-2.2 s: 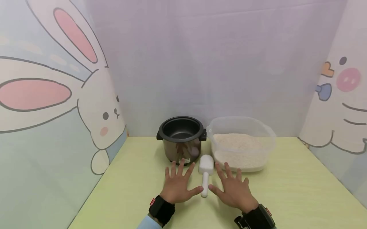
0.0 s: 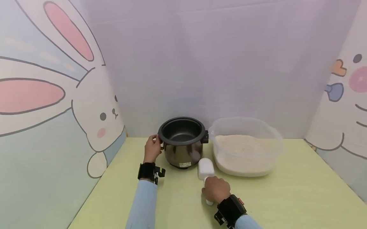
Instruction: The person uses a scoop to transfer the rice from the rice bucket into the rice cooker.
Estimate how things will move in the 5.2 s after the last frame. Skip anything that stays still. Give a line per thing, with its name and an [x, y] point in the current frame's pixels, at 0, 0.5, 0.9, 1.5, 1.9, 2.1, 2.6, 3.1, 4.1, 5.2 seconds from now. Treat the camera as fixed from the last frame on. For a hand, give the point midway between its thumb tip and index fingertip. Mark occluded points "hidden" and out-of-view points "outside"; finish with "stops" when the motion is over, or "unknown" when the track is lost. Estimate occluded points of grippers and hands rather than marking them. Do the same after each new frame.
white plastic rice scoop: [206, 174] [207, 173] [210, 171] [213, 171] [211, 173] [210, 169] [215, 145] [233, 123] [251, 134] [242, 139]
right hand: [208, 191] [211, 192] [213, 189] [218, 185] [221, 180] [220, 176] [225, 156] [241, 136] [256, 145] [247, 150]

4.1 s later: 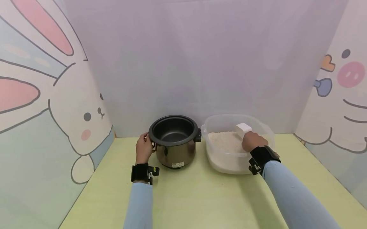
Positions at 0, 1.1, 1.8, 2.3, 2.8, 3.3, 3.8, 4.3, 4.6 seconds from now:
white plastic rice scoop: [244, 131] [235, 136] [226, 143] [224, 144] [222, 140] [228, 128] [226, 113] [206, 107] [201, 106]
right hand: [249, 142] [241, 147] [235, 148] [229, 148] [231, 144] [236, 132] [230, 119] [213, 115] [207, 115]

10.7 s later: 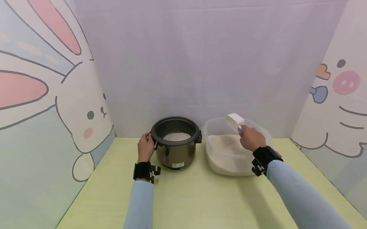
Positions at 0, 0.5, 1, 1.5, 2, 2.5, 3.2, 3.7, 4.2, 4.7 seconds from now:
white plastic rice scoop: [236, 123] [241, 131] [247, 133] [243, 136] [237, 140] [231, 144] [226, 147] [224, 148] [223, 147] [221, 146]
right hand: [243, 132] [248, 143] [250, 145] [249, 145] [245, 148] [239, 148] [233, 151] [231, 151] stops

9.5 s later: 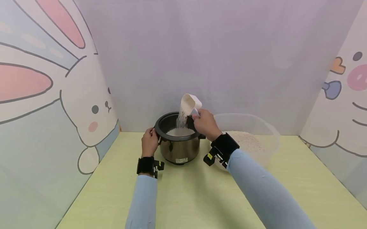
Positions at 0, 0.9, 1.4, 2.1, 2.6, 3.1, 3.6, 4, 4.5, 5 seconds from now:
white plastic rice scoop: [192, 106] [191, 103] [190, 102] [189, 102] [188, 104] [189, 110] [190, 112] [206, 108] [230, 111] [242, 121]
right hand: [195, 115] [195, 115] [194, 114] [194, 115] [195, 116] [198, 121] [200, 123] [213, 121] [238, 124] [250, 134]

